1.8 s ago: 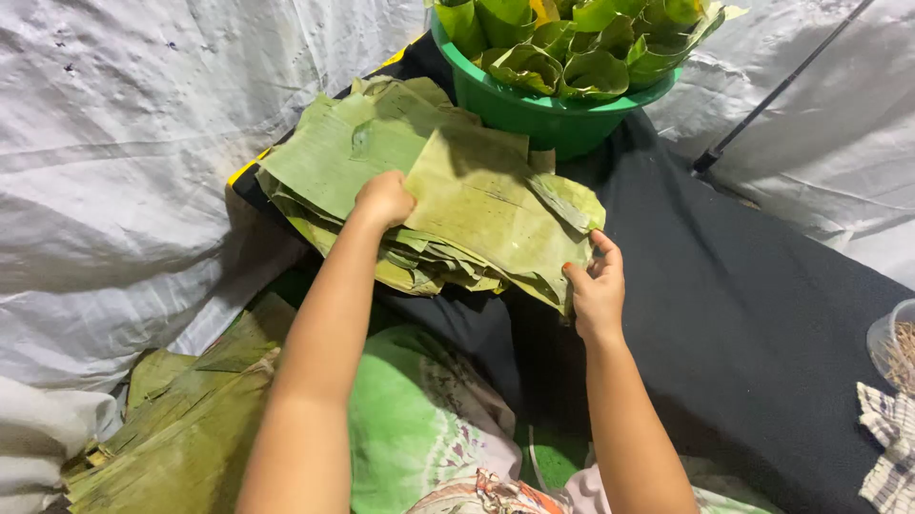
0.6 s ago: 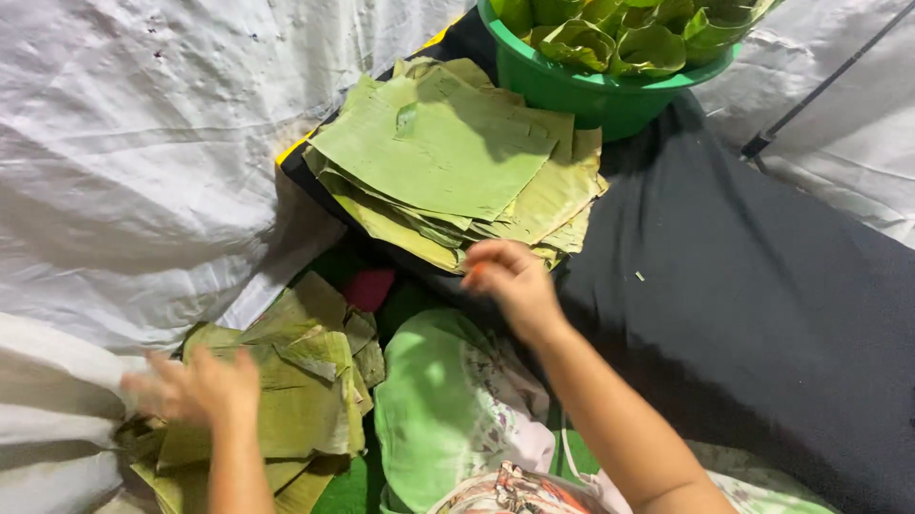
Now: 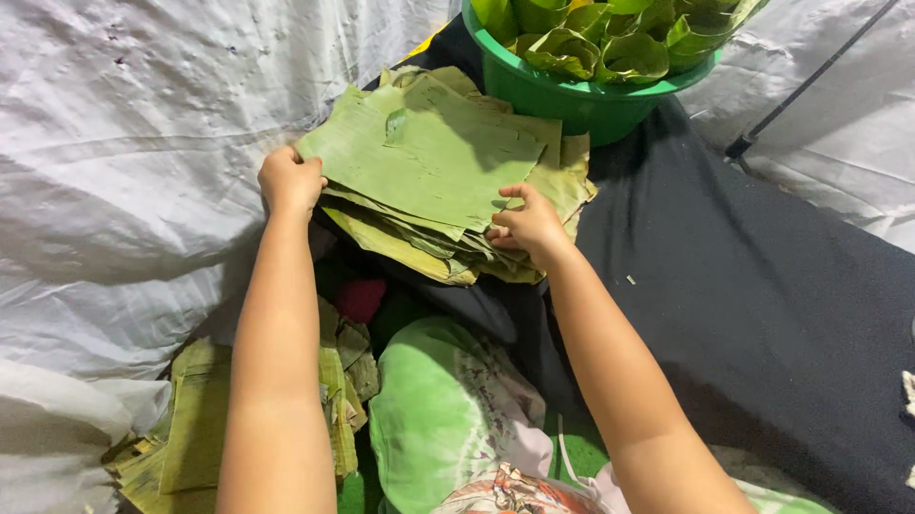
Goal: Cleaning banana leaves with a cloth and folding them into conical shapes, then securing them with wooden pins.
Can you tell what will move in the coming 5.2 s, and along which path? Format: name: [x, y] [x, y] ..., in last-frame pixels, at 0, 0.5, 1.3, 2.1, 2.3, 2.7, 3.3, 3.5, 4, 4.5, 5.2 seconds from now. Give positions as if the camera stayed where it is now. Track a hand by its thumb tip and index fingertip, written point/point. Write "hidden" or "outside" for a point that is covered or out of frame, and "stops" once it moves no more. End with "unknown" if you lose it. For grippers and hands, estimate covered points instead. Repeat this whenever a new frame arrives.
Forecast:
green banana leaf sheet with a torn flap: [422, 153] [442, 173] [784, 292] [788, 285] stops
white checkered cloth: [909, 397] [909, 397] [909, 397] [800, 331] [751, 323] [780, 296] [850, 287] [739, 297] [801, 323] [761, 302] [802, 289]
left hand: [315, 160]/[313, 164] [343, 182]/[341, 170] [645, 281]/[640, 268] [669, 308]/[678, 290] [681, 311]/[687, 284] stops
right hand: [497, 217]/[506, 190] [546, 232]/[547, 202] [846, 372]/[867, 342] [797, 329]/[817, 301] [710, 303]/[715, 273] [741, 270]/[745, 247] [856, 267]/[860, 235] [710, 275]/[729, 255] [779, 301]/[788, 279] [758, 281]/[783, 259] [783, 272]/[800, 254]

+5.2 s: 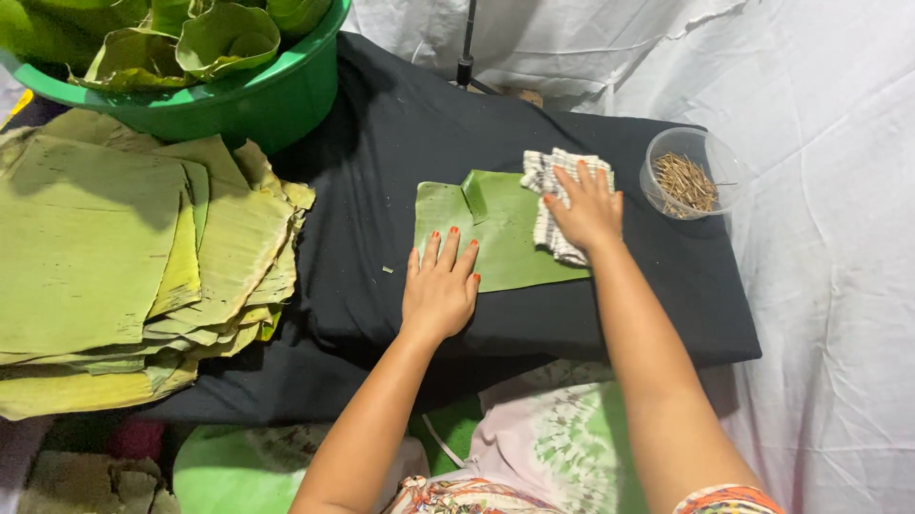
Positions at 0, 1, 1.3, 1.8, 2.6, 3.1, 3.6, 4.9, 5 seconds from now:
white checkered cloth: [569, 203] [529, 225] [569, 207] [602, 195] [581, 198] [626, 184] [542, 241] [504, 223] [480, 221]
left hand: [473, 276]/[473, 245] [474, 276]/[474, 244] [473, 275]/[473, 243] [474, 278]/[472, 246] [472, 276]/[472, 245] [471, 278]/[470, 245] [469, 280]/[469, 247] [564, 280]/[557, 252] [538, 273]/[529, 245]
right hand: [547, 196]/[555, 172] [511, 226]/[521, 195] [551, 205]/[561, 177] [615, 192]/[622, 174] [550, 198]/[554, 174] [642, 169]/[646, 142] [606, 224]/[609, 209] [610, 262]/[602, 235] [611, 264]/[601, 233]

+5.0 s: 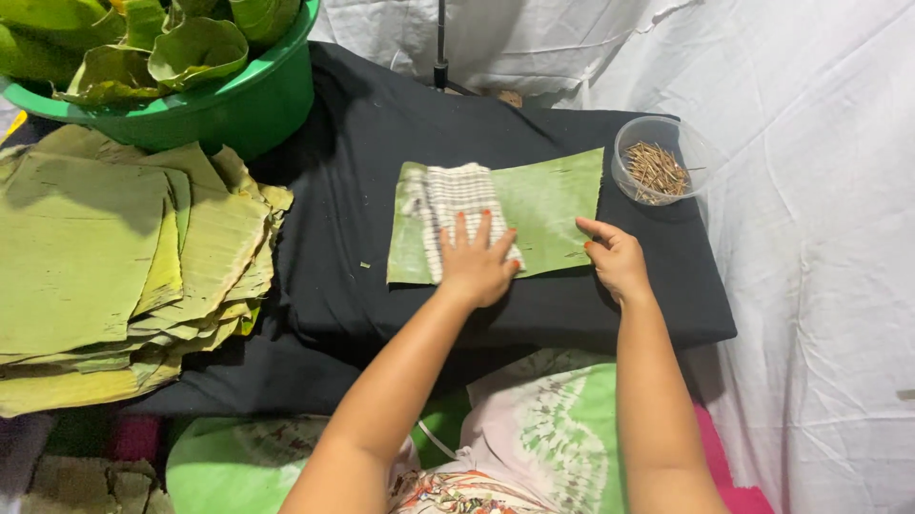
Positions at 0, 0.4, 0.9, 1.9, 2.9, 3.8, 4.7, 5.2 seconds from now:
white checkered cloth: [462, 216] [389, 213] [503, 211] [437, 200] [514, 250] [387, 227] [510, 206] [425, 186]
left hand: [516, 262]/[508, 236] [433, 243]/[430, 232] [549, 260]/[550, 228] [481, 224]/[473, 198] [542, 288]/[539, 249] [401, 246]/[399, 229] [549, 249]/[537, 212] [466, 210]/[452, 184]

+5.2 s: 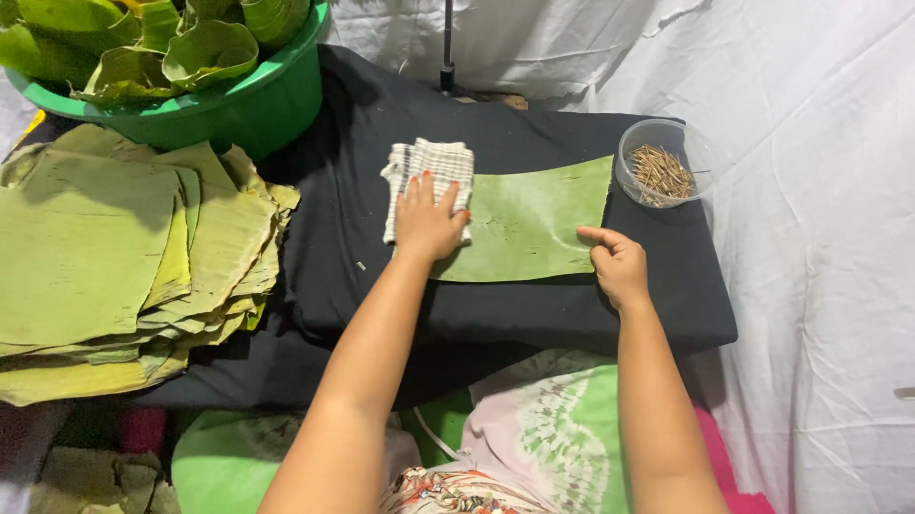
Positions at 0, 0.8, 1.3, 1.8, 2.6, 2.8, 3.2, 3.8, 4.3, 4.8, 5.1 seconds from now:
green banana leaf sheet with a torn flap: [509, 226] [509, 226] [509, 226] [509, 226] [518, 239] [517, 239] [510, 241] [485, 235] [473, 237] [485, 249] [498, 230]
white checkered cloth: [429, 188] [527, 258] [433, 223] [393, 221] [338, 196] [331, 203] stops
left hand: [470, 212]/[456, 187] [566, 298]/[558, 256] [472, 244]/[459, 216] [385, 213]/[389, 201] [377, 235]/[373, 208] [390, 266]/[405, 231] [416, 274]/[425, 268] [391, 251]/[401, 247] [385, 239]/[391, 236] [377, 177]/[381, 178] [396, 177]/[402, 174]
right hand: [598, 257]/[579, 232] [594, 256]/[575, 231] [596, 257]/[577, 230] [599, 257]/[583, 229] [616, 254]/[601, 229] [608, 251]/[602, 228] [624, 268]/[603, 235] [592, 266]/[585, 249] [595, 255]/[585, 247] [632, 222]/[628, 220] [607, 203]/[605, 199]

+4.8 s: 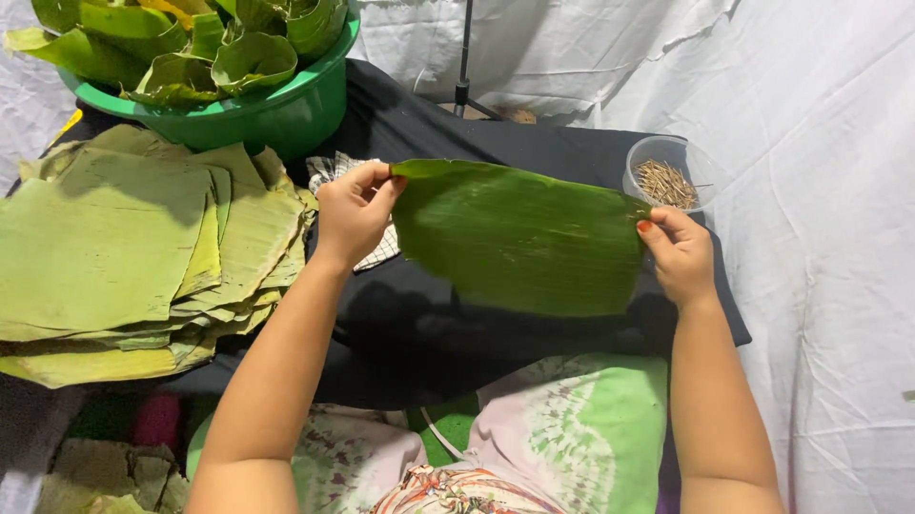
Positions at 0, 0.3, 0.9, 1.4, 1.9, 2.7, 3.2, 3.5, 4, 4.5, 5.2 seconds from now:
green banana leaf sheet with a torn flap: [518, 237] [520, 227] [517, 208] [513, 209] [520, 220] stops
white checkered cloth: [357, 211] [357, 211] [357, 211] [357, 211] [352, 196] [506, 220] [487, 216] [455, 216] [434, 184] [527, 219] [425, 190]
left hand: [402, 179]/[407, 179] [415, 181]/[420, 178] [426, 181]/[426, 179] [424, 177]/[418, 164] [382, 226]/[379, 214] [564, 257]/[551, 226] [538, 249]/[525, 218] [505, 244]/[489, 214] [440, 184]/[437, 174] [565, 248]/[553, 217] [441, 192]/[431, 196]
right hand: [641, 226]/[637, 225] [616, 210]/[614, 206] [598, 199]/[599, 188] [601, 236]/[595, 220] stops

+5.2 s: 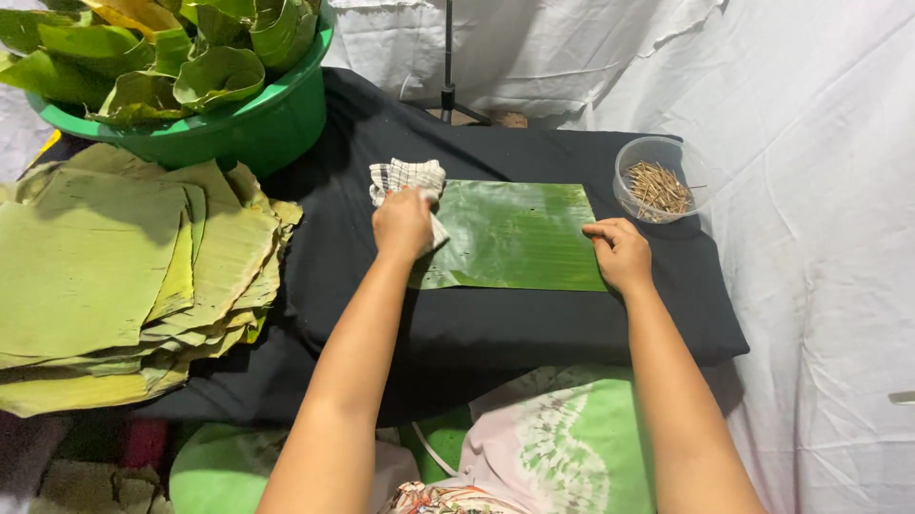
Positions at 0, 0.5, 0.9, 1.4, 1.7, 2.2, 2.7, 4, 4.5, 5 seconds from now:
white checkered cloth: [409, 200] [503, 247] [480, 232] [428, 224] [469, 206] [485, 214] [416, 206] [492, 242] [575, 241] [471, 224]
left hand: [427, 200]/[417, 204] [541, 266]/[536, 236] [523, 261]/[512, 229] [457, 241]/[452, 220] [488, 215]/[481, 192] [529, 228]/[505, 199] [436, 216]/[428, 196] [423, 248]/[416, 224] stops
right hand: [595, 242]/[582, 231] [598, 240]/[585, 228] [597, 240]/[583, 228] [595, 240]/[583, 227] [595, 238]/[583, 227] [596, 240]/[584, 228] [596, 239]/[583, 227] [455, 250]/[469, 221] [573, 239]/[566, 225] [457, 226]/[456, 199]

